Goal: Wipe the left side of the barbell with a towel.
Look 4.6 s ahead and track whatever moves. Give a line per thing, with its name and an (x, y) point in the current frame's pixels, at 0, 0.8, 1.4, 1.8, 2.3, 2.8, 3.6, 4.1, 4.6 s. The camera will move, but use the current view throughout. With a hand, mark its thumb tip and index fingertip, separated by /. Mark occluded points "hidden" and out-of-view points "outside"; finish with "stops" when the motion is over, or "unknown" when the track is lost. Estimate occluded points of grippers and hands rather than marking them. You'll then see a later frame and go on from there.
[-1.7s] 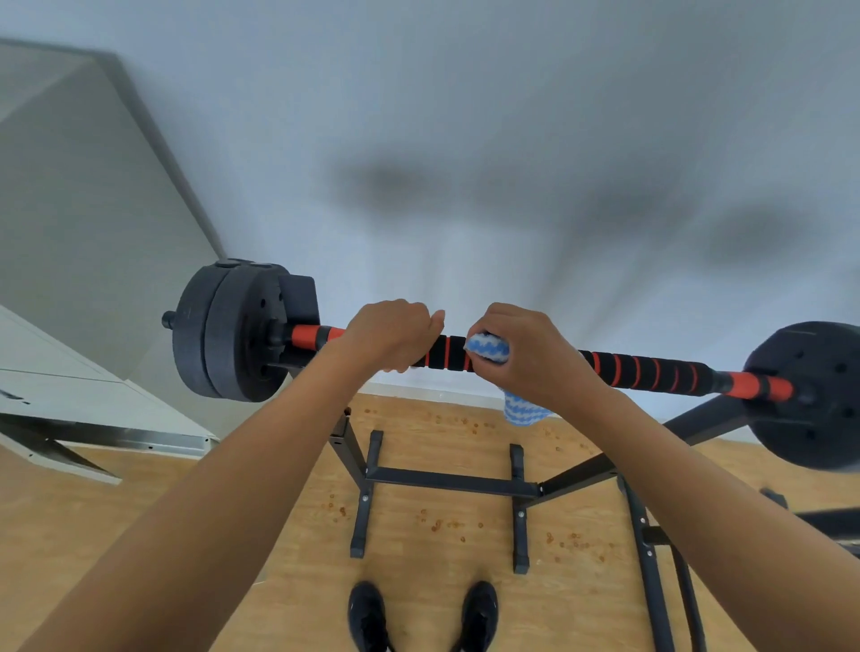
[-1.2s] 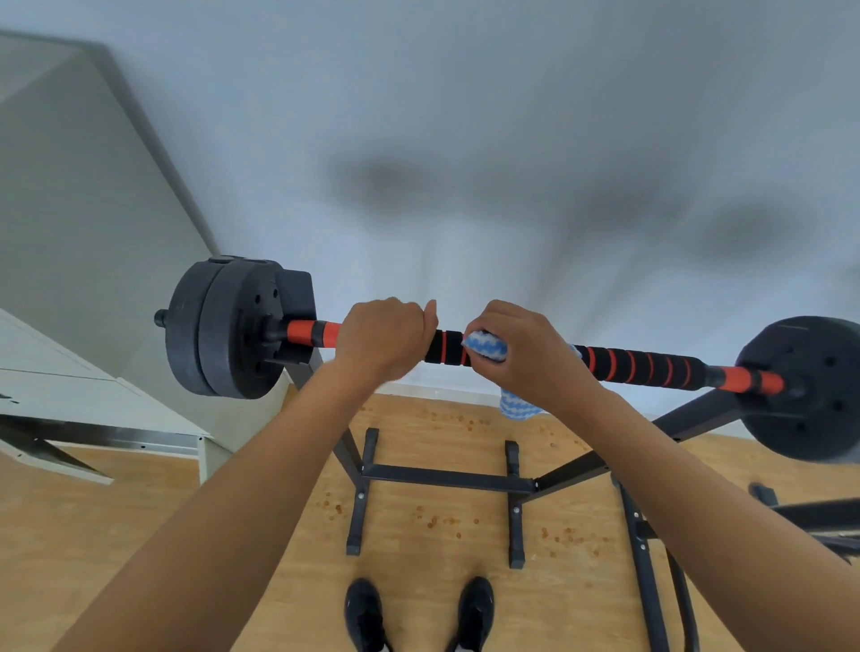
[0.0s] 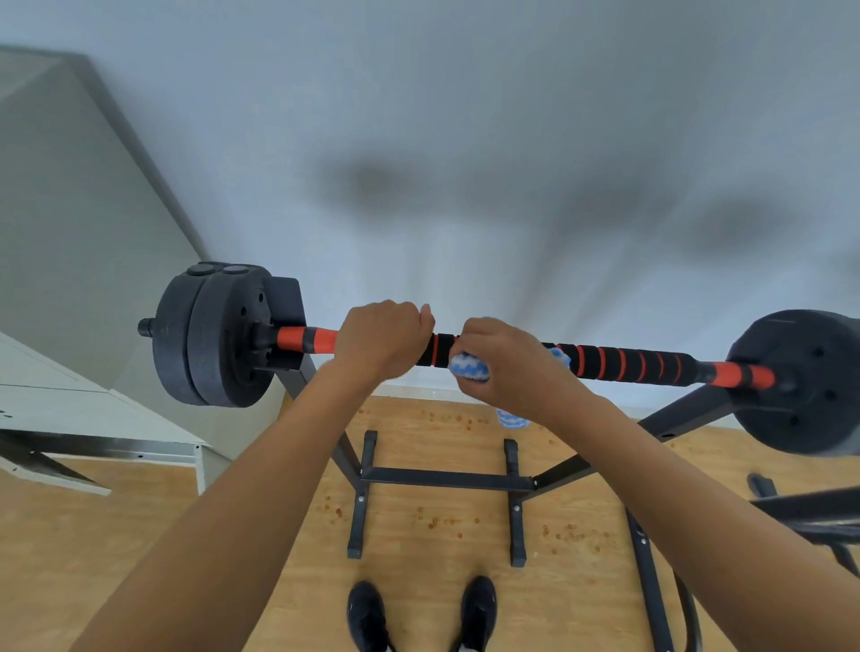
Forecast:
blue and white zigzag towel: (472, 367) (533, 387) (529, 394) (525, 400) (519, 401) (518, 404) (520, 411) (516, 406) (510, 412)
left hand: (411, 324)/(400, 327) (424, 328)/(406, 352) (437, 345)/(422, 351) (424, 331)/(416, 348) (394, 358)/(404, 329) (404, 362)/(399, 353) (415, 366)/(410, 350) (401, 371)/(408, 359) (428, 364)/(410, 342)
right hand: (458, 370)/(455, 360) (479, 325)/(486, 335) (477, 330)/(486, 336) (475, 337)/(478, 339) (475, 331)/(479, 337) (475, 339)/(478, 339) (474, 343)/(477, 345) stops

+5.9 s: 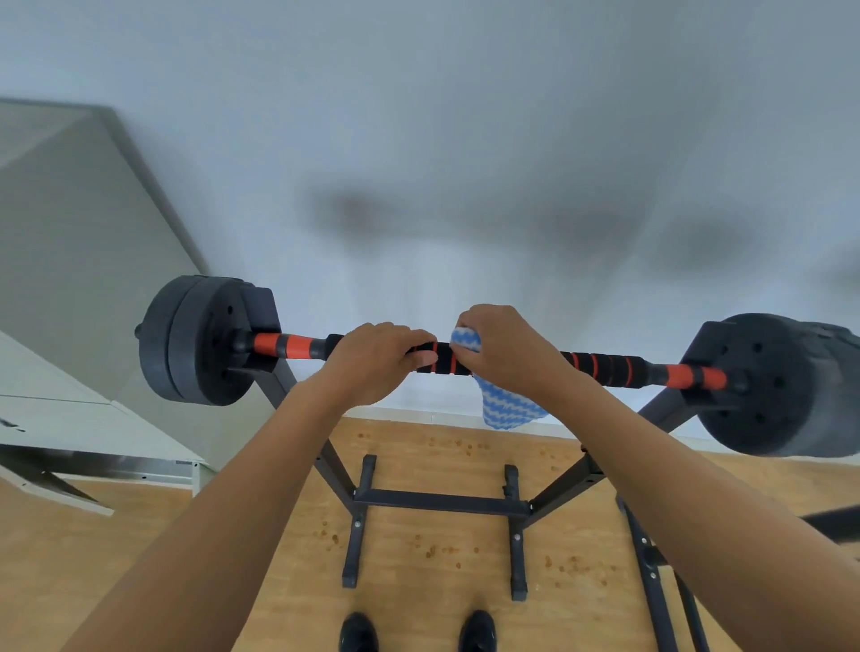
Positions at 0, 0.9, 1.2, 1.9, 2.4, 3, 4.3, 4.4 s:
blue and white zigzag towel: (507, 402) (504, 403) (496, 396) (490, 413) (491, 413) (504, 417) (488, 421) (489, 421)
left hand: (426, 347)/(425, 351) (421, 338)/(392, 352) (421, 340)/(394, 354) (392, 359)/(410, 328) (406, 349)/(408, 336) (395, 343)/(404, 333) (413, 333)/(398, 353) (419, 329)/(400, 365)
right hand: (460, 338)/(475, 345) (457, 338)/(464, 343) (456, 331)/(483, 337) (456, 358)/(464, 357) (458, 359)/(465, 358) (460, 374)/(461, 367) stops

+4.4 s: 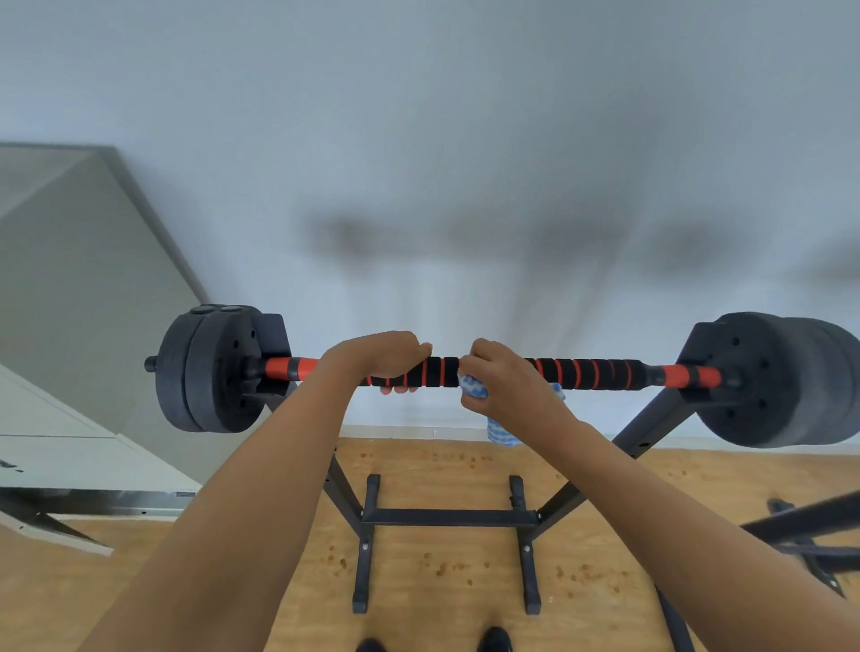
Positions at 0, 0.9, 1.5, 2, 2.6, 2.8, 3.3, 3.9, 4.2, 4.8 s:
blue and white zigzag towel: (500, 430) (536, 401) (556, 402) (493, 354) (502, 362) (499, 367) (543, 409) (498, 378) (533, 405) (537, 426)
left hand: (426, 345)/(410, 381) (440, 367)/(441, 369) (450, 352)/(446, 366) (453, 354)/(444, 371) (430, 363)/(437, 366) (420, 379)/(430, 372) (431, 368)/(441, 353) (431, 355)/(430, 369) (426, 360)/(430, 357) (433, 345)/(425, 354)
right hand: (472, 391)/(471, 380) (481, 346)/(482, 352) (499, 345)/(488, 353) (492, 349)/(484, 349) (494, 362)/(483, 353) (494, 366)/(484, 358) (496, 357)/(484, 351) (495, 378)/(484, 369) (492, 347)/(483, 350) (495, 371)/(484, 364)

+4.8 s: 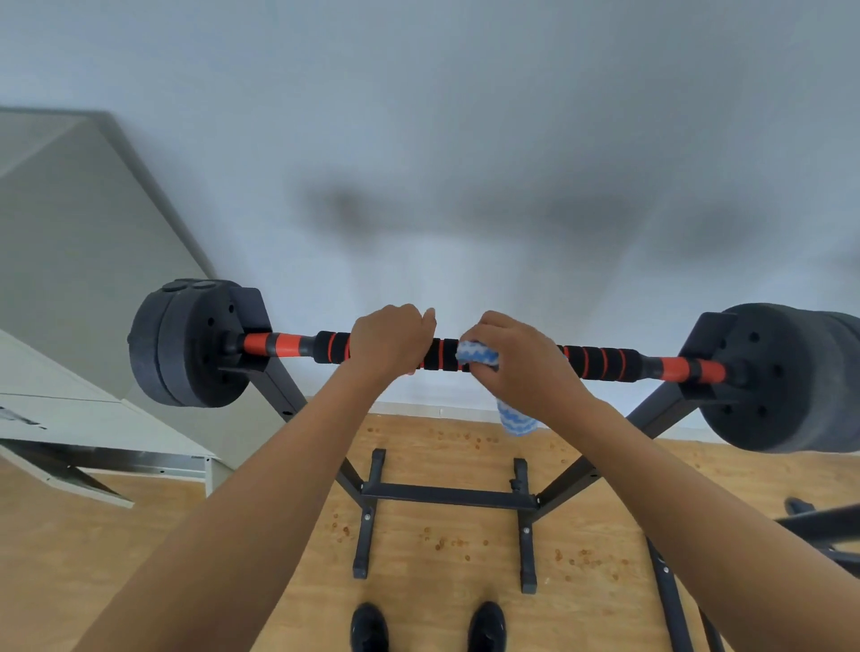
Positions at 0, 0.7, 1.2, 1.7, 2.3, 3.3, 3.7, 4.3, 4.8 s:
blue and white zigzag towel: (515, 415) (521, 411) (566, 373) (563, 372) (548, 390) (541, 416) (541, 395) (536, 389) (537, 407)
left hand: (415, 326)/(407, 334) (421, 336)/(415, 362) (425, 341)/(428, 351) (417, 352)/(426, 355) (423, 341)/(424, 344) (424, 336)/(430, 340) (420, 342)/(427, 344) (436, 342)/(442, 344) (448, 336)/(439, 363)
right hand: (474, 355)/(463, 348) (475, 361)/(463, 348) (502, 334)/(515, 340) (495, 329)/(507, 336) (493, 336)/(487, 340) (488, 358)/(485, 345) (495, 337)/(506, 346) (495, 331)/(502, 332) (483, 356)/(492, 349)

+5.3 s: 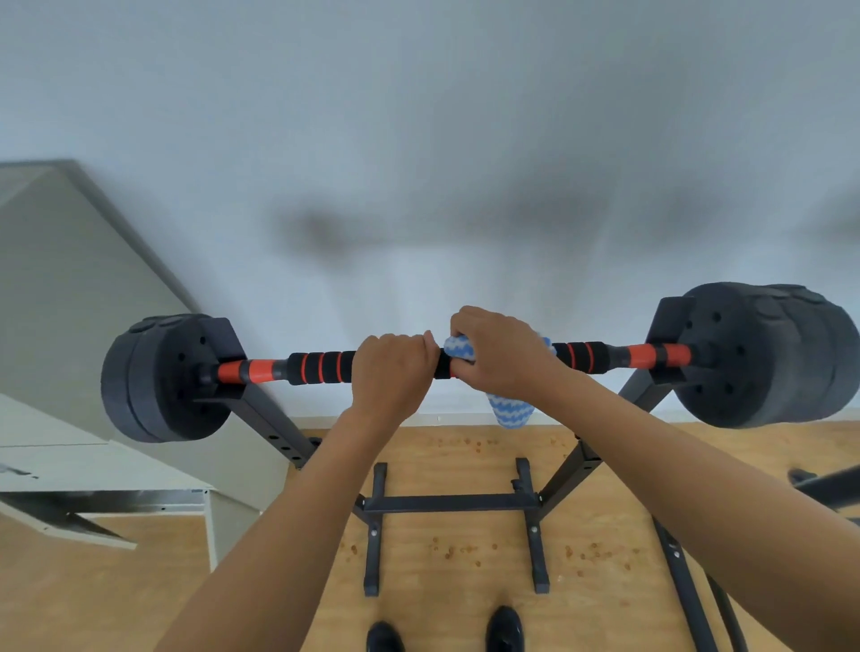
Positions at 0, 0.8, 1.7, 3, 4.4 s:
blue and white zigzag towel: (509, 409) (501, 405) (508, 413) (548, 393) (488, 357)
left hand: (391, 375)/(405, 369) (401, 365)/(404, 373) (410, 353)/(413, 377) (430, 341)/(419, 377) (444, 332)/(430, 369)
right hand: (454, 354)/(463, 344) (457, 343)/(464, 342) (455, 361)/(460, 353) (490, 340)/(483, 348) (481, 357)/(490, 357)

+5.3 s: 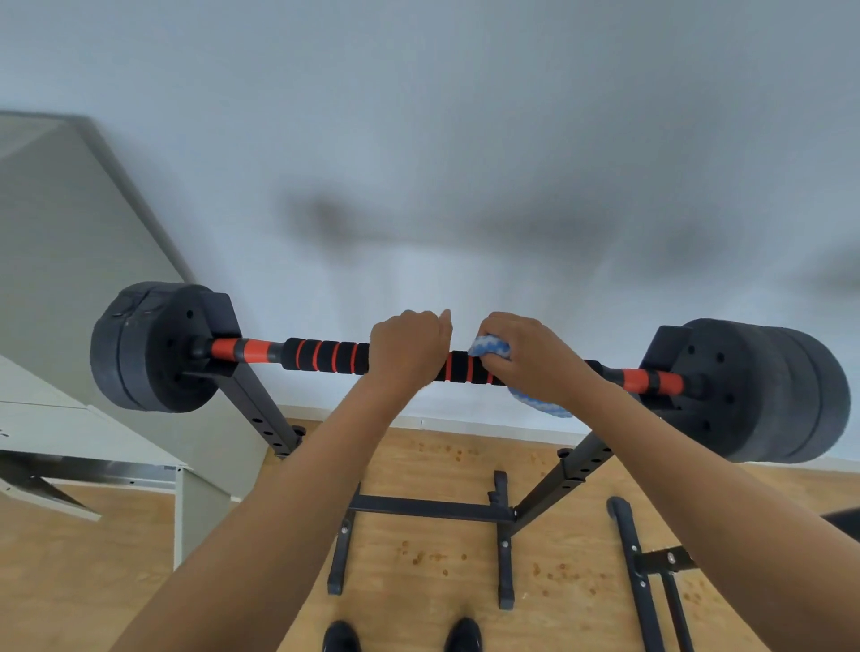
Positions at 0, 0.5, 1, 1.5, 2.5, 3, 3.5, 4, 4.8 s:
blue and white zigzag towel: (493, 348) (484, 356) (478, 349) (488, 353) (482, 362) (552, 363) (524, 420) (526, 478) (528, 508)
left hand: (430, 329)/(420, 343) (419, 355)/(421, 357) (419, 351)/(420, 368) (417, 350)/(428, 322) (417, 363)/(423, 364) (431, 340)/(424, 363) (499, 400)/(492, 389) (489, 449)/(479, 447) (564, 604)/(641, 558)
right hand: (489, 350)/(483, 357) (481, 358)/(485, 362) (471, 352)/(480, 356) (481, 359)/(484, 361) (477, 361)/(482, 362) (477, 380)/(476, 370) (571, 365)/(534, 358) (559, 416)/(552, 401) (554, 478)/(521, 478)

